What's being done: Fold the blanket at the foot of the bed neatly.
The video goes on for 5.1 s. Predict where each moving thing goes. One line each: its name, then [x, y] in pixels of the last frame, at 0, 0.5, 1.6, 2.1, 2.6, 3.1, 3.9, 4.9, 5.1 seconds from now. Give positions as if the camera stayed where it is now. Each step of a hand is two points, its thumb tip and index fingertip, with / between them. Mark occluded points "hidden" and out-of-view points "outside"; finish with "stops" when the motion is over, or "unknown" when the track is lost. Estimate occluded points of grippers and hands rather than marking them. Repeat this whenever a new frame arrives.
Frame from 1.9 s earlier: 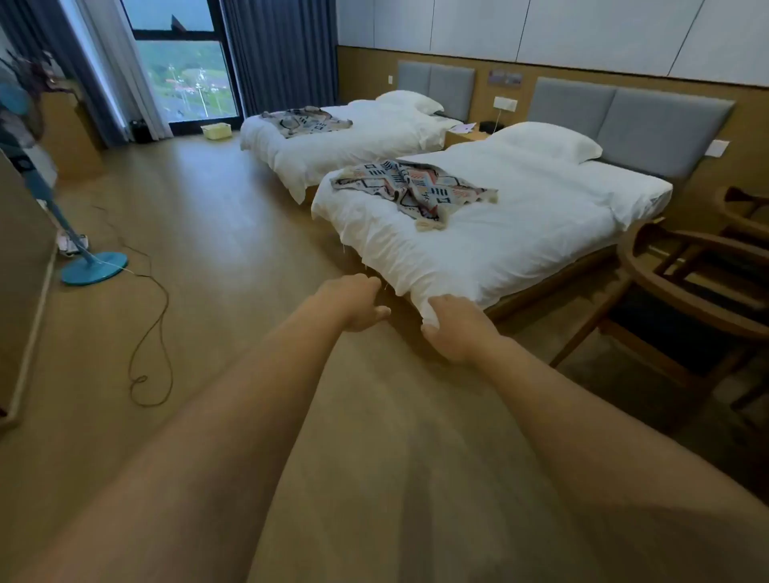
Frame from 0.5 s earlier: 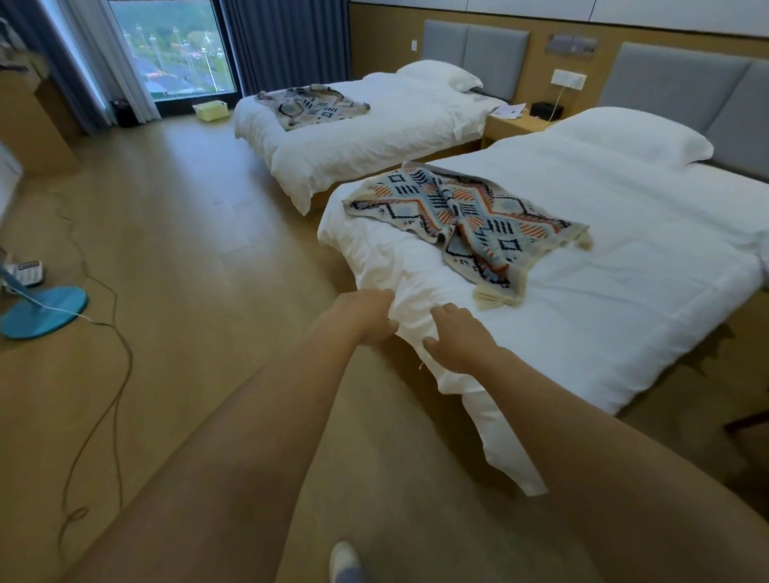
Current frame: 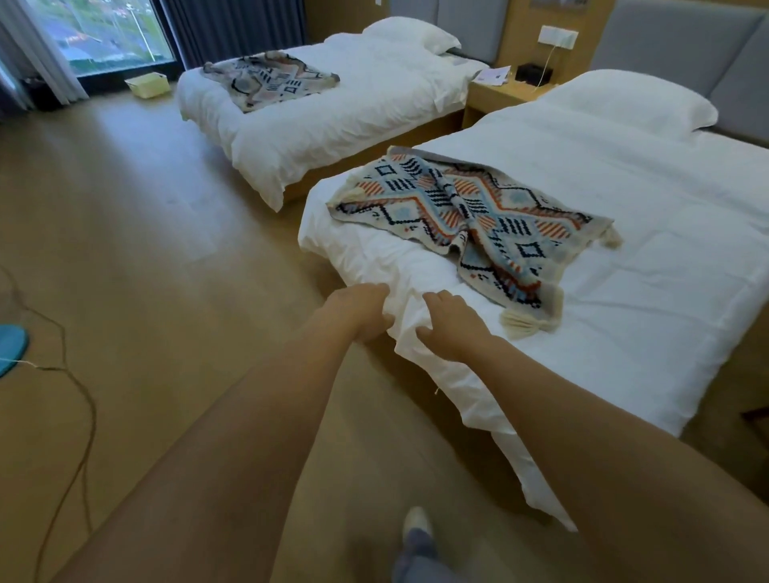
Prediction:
patterned knit blanket with tassels: [471, 224] [471, 224] [471, 224] [471, 224] [471, 224] [459, 240] [466, 241] [491, 274] [491, 274]
left hand: [392, 311]/[384, 287] [388, 215]/[382, 204] [352, 134]/[356, 132] [366, 117]/[370, 116] [393, 132]/[392, 135] [401, 153]/[408, 150] [454, 121]/[456, 122] [447, 139]/[452, 135] [439, 134]/[445, 129]
right hand: [416, 324]/[425, 294] [404, 222]/[412, 211] [362, 150]/[372, 145] [377, 126]/[386, 125] [404, 133]/[410, 135] [418, 161]/[425, 153] [485, 138]/[485, 138] [454, 146]/[465, 142] [444, 138]/[455, 134]

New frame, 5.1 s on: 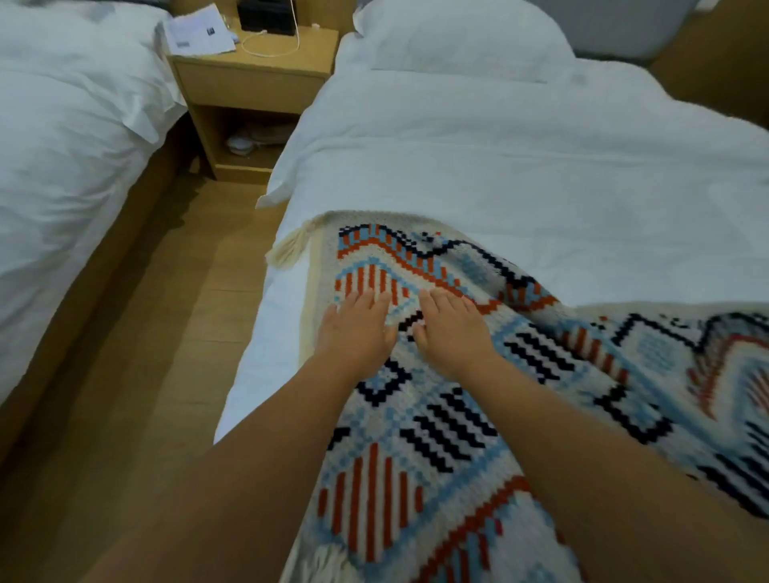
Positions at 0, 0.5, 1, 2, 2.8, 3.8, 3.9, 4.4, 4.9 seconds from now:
patterned knit blanket with tassels: [559, 421] [559, 421] [559, 421] [514, 431] [556, 372] [504, 392] [504, 392] [504, 392] [502, 366]
left hand: [394, 317]/[383, 282] [599, 404]/[569, 334] outside [652, 315]/[643, 288] [702, 238]/[705, 230] [738, 294]/[717, 275] [764, 319]/[740, 298] outside outside
right hand: [412, 318]/[421, 282] [636, 413]/[636, 366] outside [750, 319]/[738, 308] outside outside/[768, 290] outside outside outside

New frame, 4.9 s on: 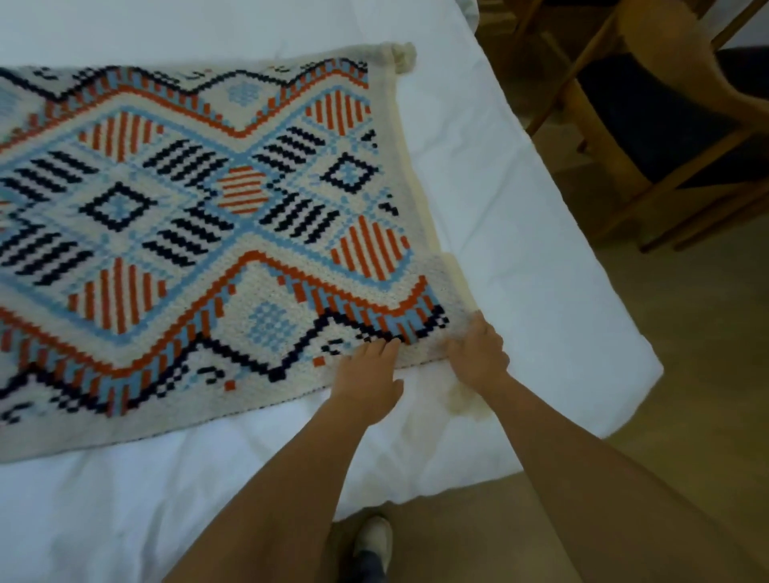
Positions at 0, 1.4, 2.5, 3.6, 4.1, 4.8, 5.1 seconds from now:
patterned knit blanket with tassels: [180, 228] [102, 241] [82, 245] [22, 266] [7, 263] outside outside
left hand: [401, 376]/[394, 333] [142, 282]/[165, 300] outside outside outside outside outside
right hand: [445, 336]/[477, 314] [197, 281]/[210, 298] outside outside outside outside outside

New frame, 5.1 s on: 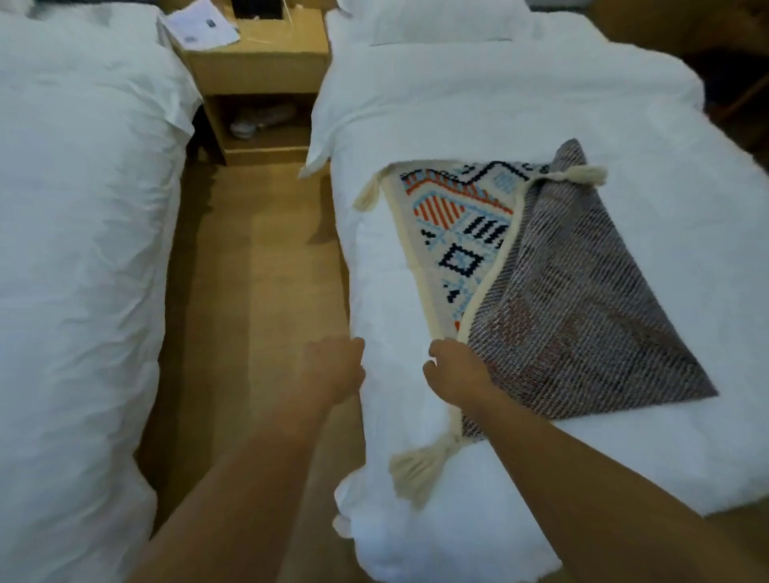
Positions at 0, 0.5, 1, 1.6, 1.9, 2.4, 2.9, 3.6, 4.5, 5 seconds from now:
patterned knit blanket with tassels: [541, 282] [541, 282] [541, 282] [514, 287] [519, 283] [519, 280] [519, 276] [532, 286] [518, 276] [502, 251]
left hand: [355, 357]/[354, 342] [434, 208]/[429, 203] [507, 137]/[498, 139] [519, 150]/[516, 158] [514, 166]/[516, 169] [534, 169]/[514, 184] [521, 161]/[522, 162] [541, 185]/[531, 185] [463, 154]/[450, 171] [396, 154]/[392, 148]
right hand: [431, 357]/[435, 354] [475, 244]/[475, 255] [511, 183]/[511, 186] [527, 165]/[529, 172] [542, 167]/[540, 164] [551, 169]/[552, 169] [539, 168]/[545, 164] [541, 184]/[538, 182] [443, 194]/[443, 193] [407, 195]/[409, 194]

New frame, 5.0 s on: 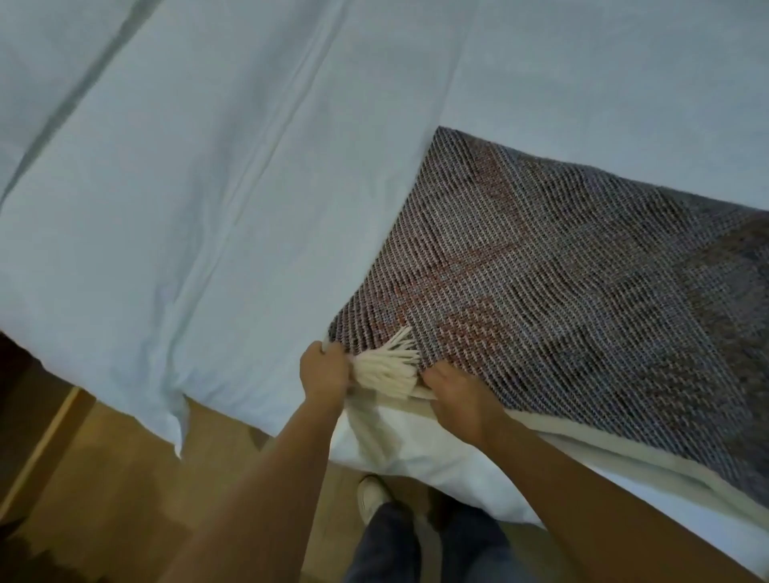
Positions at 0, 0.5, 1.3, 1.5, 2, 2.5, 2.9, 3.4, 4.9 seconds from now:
patterned knit blanket with tassels: [583, 313] [585, 311] [582, 310] [591, 310] [586, 314] [608, 326] [587, 310] [587, 310] [562, 300]
left hand: [331, 349]/[330, 358] [368, 370]/[348, 339] [578, 442]/[578, 426] [589, 456]/[585, 444] [635, 491]/[627, 472] [748, 525]/[740, 494] [768, 485]/[751, 464] outside [699, 266]/[693, 256]
right hand: [434, 390]/[424, 378] [439, 418]/[428, 396] [698, 509]/[693, 492] [706, 508]/[714, 509] [761, 528]/[766, 520] outside outside outside [738, 420]/[731, 424]

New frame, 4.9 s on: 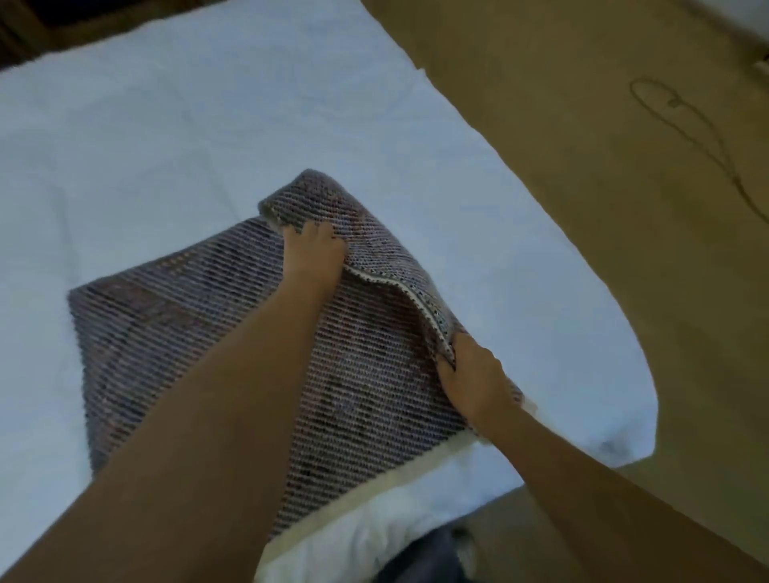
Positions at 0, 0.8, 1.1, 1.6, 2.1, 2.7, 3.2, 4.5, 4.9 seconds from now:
patterned knit blanket with tassels: [288, 349] [237, 389] [230, 380] [231, 380] [224, 372] [219, 377] [205, 387] [214, 393] [211, 395]
left hand: [335, 254]/[333, 245] [142, 275]/[160, 263] [87, 316]/[91, 277] [89, 336]/[95, 302] [82, 373]/[78, 345] [92, 441]/[87, 414] [122, 553]/[117, 525] outside outside
right hand: [439, 350]/[445, 352] [131, 471]/[150, 460] [94, 488]/[112, 471] [130, 538]/[154, 517] [107, 561]/[146, 523] outside/[152, 551] outside/[185, 574] [332, 518]/[352, 514] [322, 506]/[373, 476]

